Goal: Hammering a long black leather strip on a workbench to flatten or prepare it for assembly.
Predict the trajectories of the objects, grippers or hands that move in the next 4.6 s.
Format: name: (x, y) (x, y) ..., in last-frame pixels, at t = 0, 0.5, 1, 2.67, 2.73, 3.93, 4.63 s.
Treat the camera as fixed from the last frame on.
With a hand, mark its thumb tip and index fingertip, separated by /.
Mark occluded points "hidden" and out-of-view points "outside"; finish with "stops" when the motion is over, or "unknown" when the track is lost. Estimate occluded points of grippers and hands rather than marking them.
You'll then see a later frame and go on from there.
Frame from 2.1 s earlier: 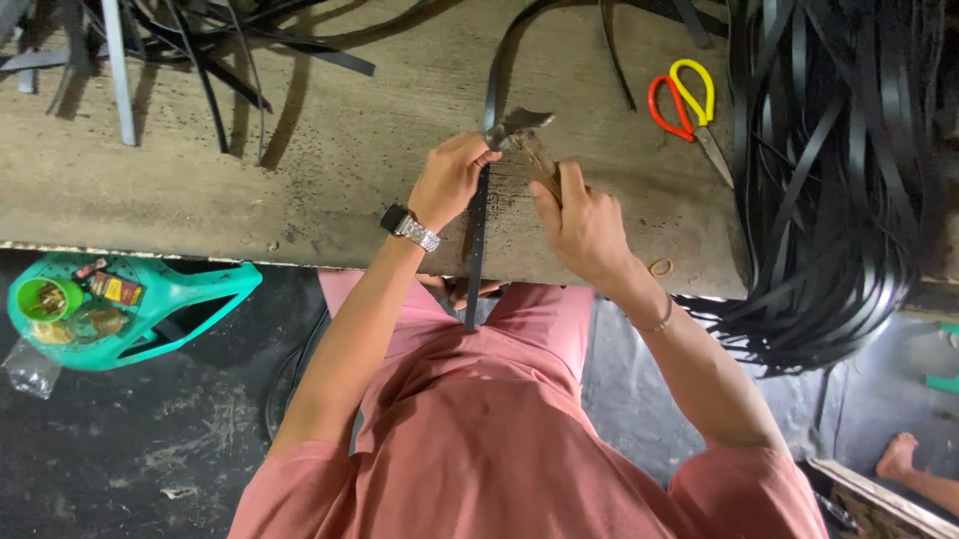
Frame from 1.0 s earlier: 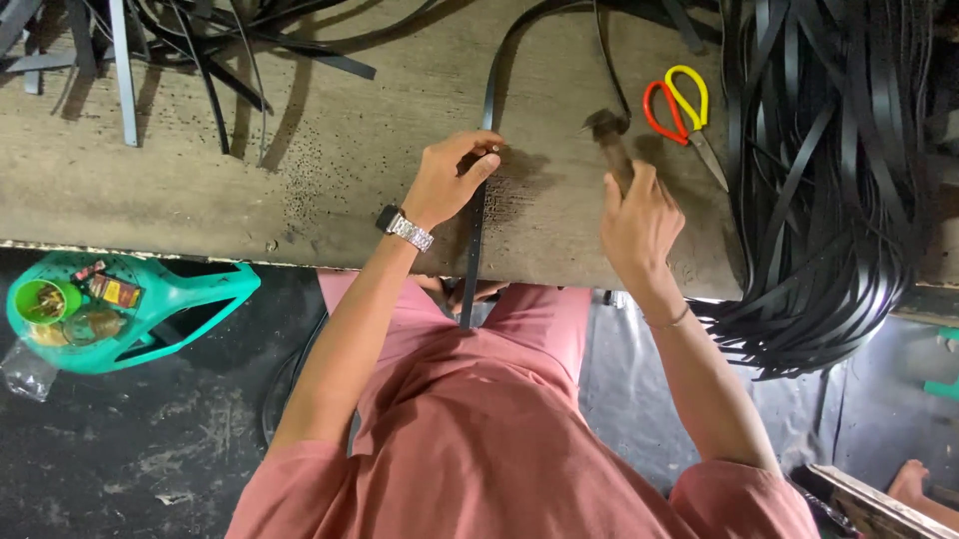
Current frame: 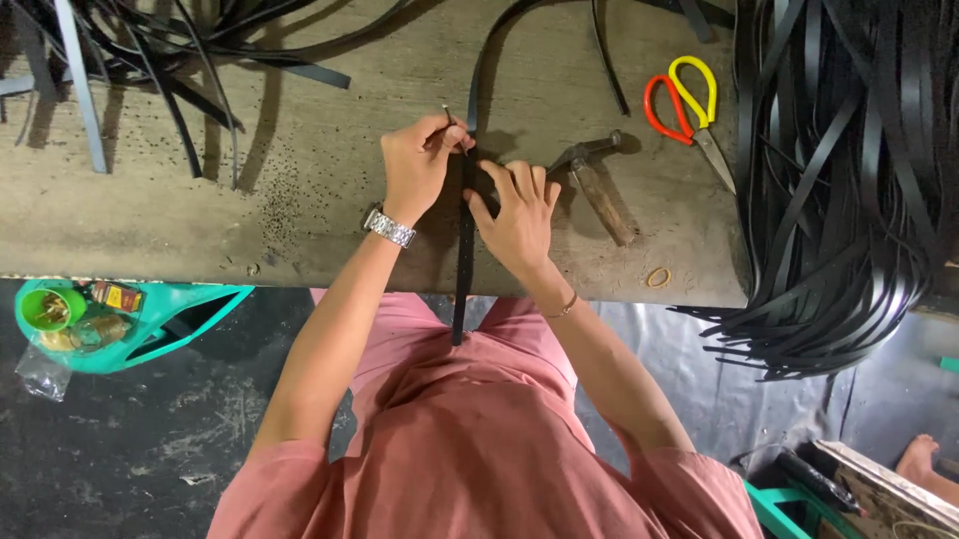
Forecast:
wooden-handled claw hammer: (596, 187) (596, 187) (596, 187) (529, 173) (531, 171) (604, 175) (604, 175)
thin metal hole punch: (456, 129) (461, 132) (472, 142) (480, 149) (479, 147) (452, 103) (460, 113)
left hand: (463, 120)/(464, 127) (471, 125)/(472, 131) (465, 140)/(475, 148) (485, 151)/(483, 156) (484, 151)/(482, 155) (456, 94)/(459, 103) (469, 108)/(470, 117)
right hand: (474, 193)/(483, 169) (475, 195)/(483, 167) (477, 195)/(488, 178) (574, 202)/(594, 197) (540, 202)/(566, 201) (464, 182)/(476, 195) (464, 181)/(475, 188)

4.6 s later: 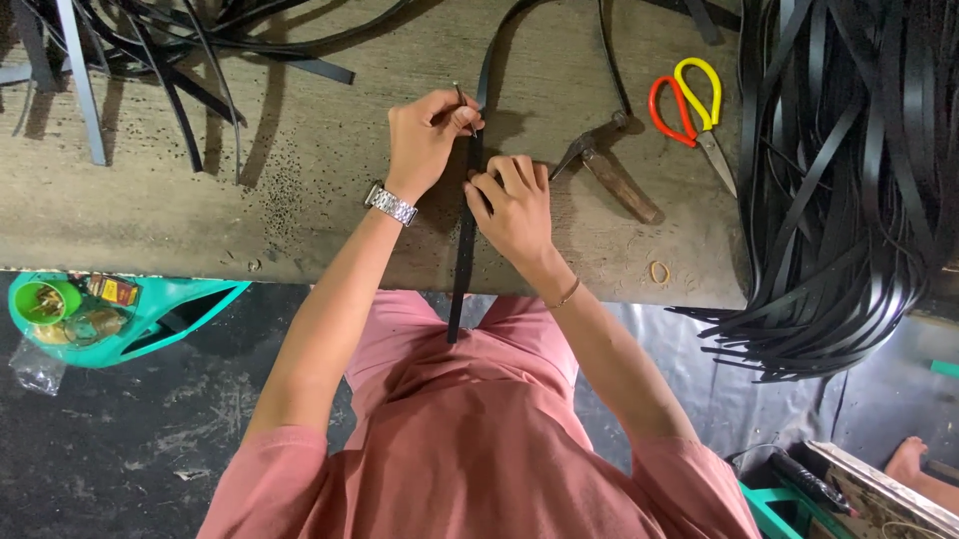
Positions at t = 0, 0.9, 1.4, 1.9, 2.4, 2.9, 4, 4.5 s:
wooden-handled claw hammer: (611, 174) (610, 170) (540, 146) (852, 224) (609, 159) (614, 173) stops
thin metal hole punch: (466, 109) (487, 122) (490, 120) (488, 122) (487, 120) (483, 117) (470, 88) (478, 95)
long black leather strip: (482, 93) (484, 90) (489, 86) (483, 93) (482, 91) (482, 87) (487, 70) (489, 71)
left hand: (476, 105)/(476, 114) (485, 125)/(485, 133) (487, 133)/(484, 141) (489, 132)/(489, 134) (490, 130)/(485, 136) (489, 121)/(479, 124) (478, 89)/(475, 83) (483, 98)/(486, 97)
right hand: (469, 178)/(479, 185) (607, 190)/(628, 187) (533, 180)/(556, 188) (748, 145)/(728, 203) (600, 183)/(626, 170) (476, 173)/(482, 176) stops

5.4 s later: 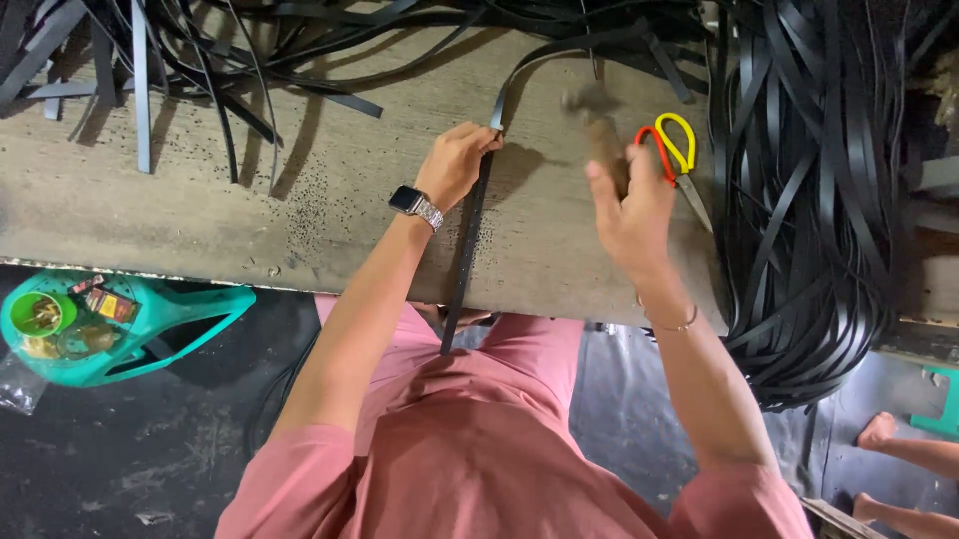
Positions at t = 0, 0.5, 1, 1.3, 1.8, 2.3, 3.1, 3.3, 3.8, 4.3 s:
wooden-handled claw hammer: (605, 144) (546, 146) (543, 167) (588, 184) (598, 202) stops
thin metal hole punch: (498, 135) (500, 138) (495, 146) (501, 139) (481, 136) (385, 125) (356, 180) stops
long black leather strip: (499, 108) (498, 105) (490, 116) (498, 110) (496, 112) (490, 144) (462, 162) (474, 183) (535, 197) (565, 187)
left hand: (492, 140)/(492, 149) (501, 147)/(491, 152) (493, 142)/(488, 155) (503, 148)/(499, 144) (499, 138)/(489, 141) (399, 127)/(388, 144) (442, 253)/(444, 249) (457, 264)/(459, 258) (528, 266)/(541, 265) (549, 187)/(577, 198)
right hand: (596, 171)/(616, 161) (538, 166)/(554, 181) (545, 183)/(565, 199) (583, 198)/(607, 191) (465, 227)/(471, 206) (475, 227)/(476, 199) (460, 267)/(465, 236) (477, 277)/(480, 243) (530, 306)/(519, 292) (597, 329)/(585, 324)

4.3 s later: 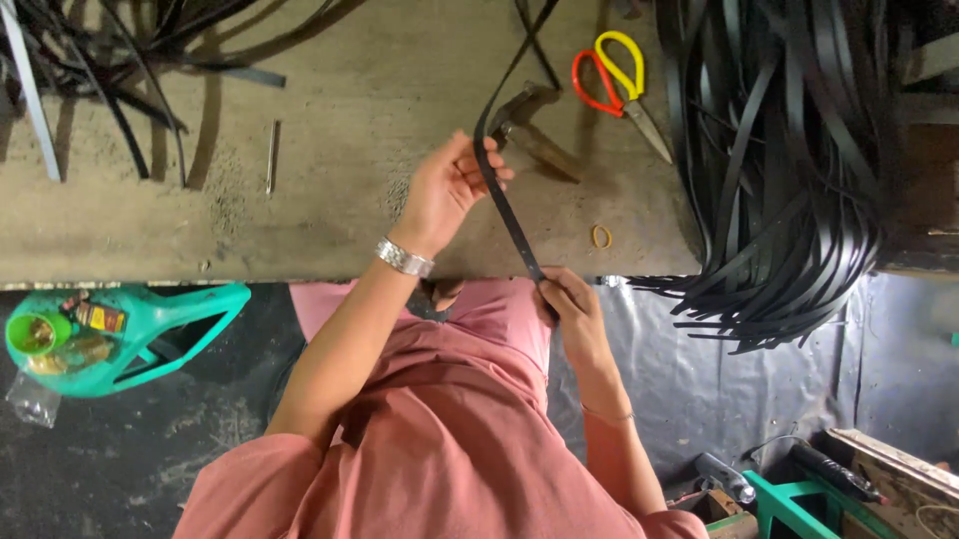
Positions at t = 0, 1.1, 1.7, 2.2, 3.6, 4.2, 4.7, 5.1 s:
left hand: (460, 136)/(495, 144) outside (449, 203)/(449, 190) (450, 198)/(446, 186) (360, 174)/(352, 190) (274, 145)/(265, 163) (266, 149)/(256, 155) (270, 147)/(262, 149)
right hand: (542, 284)/(529, 281) outside (464, 200)/(464, 179) (464, 204)/(467, 183) (345, 224)/(356, 162) (381, 212)/(412, 150) (400, 232)/(438, 180) (297, 230)/(327, 169)

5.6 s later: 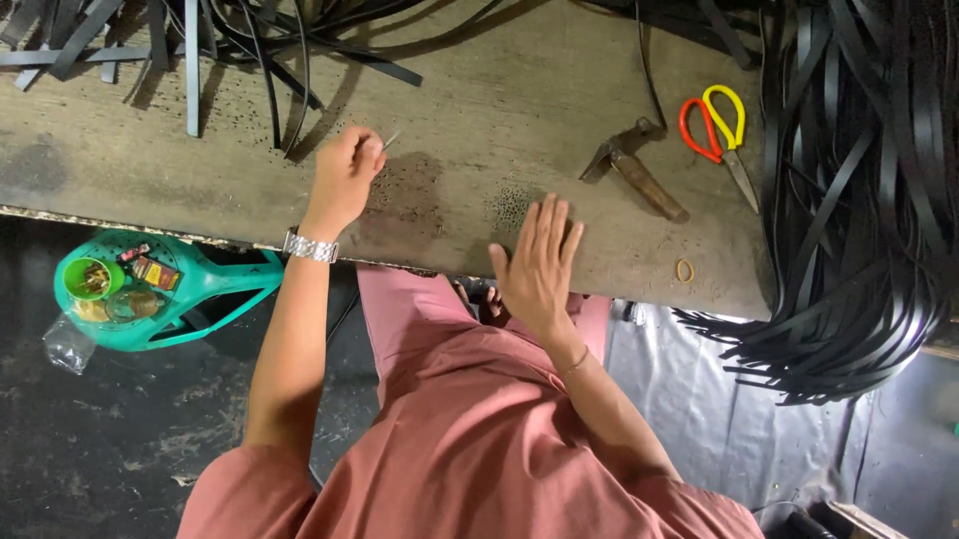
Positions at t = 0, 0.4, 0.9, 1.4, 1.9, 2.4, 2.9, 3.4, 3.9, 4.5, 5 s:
thin metal hole punch: (381, 147) (289, 155) (264, 164) (264, 165) (271, 165) (226, 185) (229, 186) (244, 182) (230, 174) (239, 169) (323, 157)
left hand: (369, 140)/(378, 149) (270, 162)/(286, 153) (244, 178)/(243, 163) (243, 179)/(243, 164) (247, 177)/(251, 163) (211, 202)/(222, 187) (217, 204)/(210, 191) (226, 199)/(226, 184) (224, 193)/(231, 178) (235, 189)/(247, 174) (335, 174)/(329, 159)
right hand: (486, 242)/(530, 201) (337, 182)/(359, 123) (366, 211)/(409, 154) (457, 144)/(507, 107) (344, 186)/(368, 126) (293, 195)/(313, 131) (315, 250)/(301, 190) (498, 214)/(539, 171) (325, 207)/(345, 144) (405, 190)/(452, 135) (561, 243)/(607, 208)

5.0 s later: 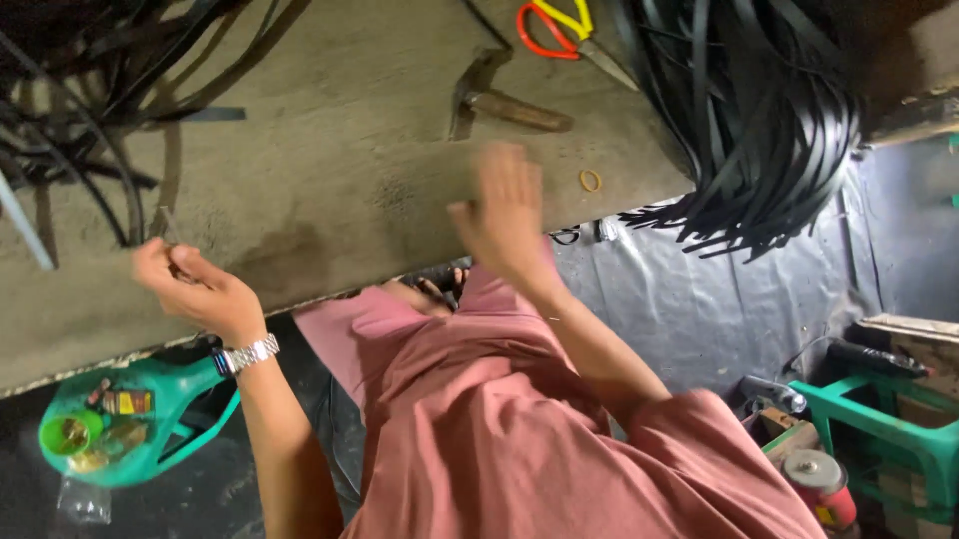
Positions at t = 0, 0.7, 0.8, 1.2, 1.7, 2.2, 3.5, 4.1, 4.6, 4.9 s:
thin metal hole punch: (172, 235) (310, 170) stops
long black leather strip: hidden hidden hidden (741, 139) (733, 130) (650, 82) (364, 116) (384, 120) (387, 124) (391, 125)
left hand: (171, 251)/(163, 238) (327, 187)/(327, 173) (358, 183)/(356, 170) (627, 184)/(639, 177) (651, 172)/(652, 170) (600, 182)/(602, 187) (418, 281)/(431, 292) (432, 268)/(429, 297) (442, 270)/(439, 286) (450, 260)/(441, 292)
right hand: (455, 209)/(479, 156) (596, 205)/(621, 173) (638, 208)/(655, 184) (712, 195)/(723, 194) (702, 188)/(685, 195) (541, 254)/(530, 259) (363, 48)/(378, 63) (406, 227)/(395, 178) (411, 247)/(397, 173) (420, 235)/(403, 169)

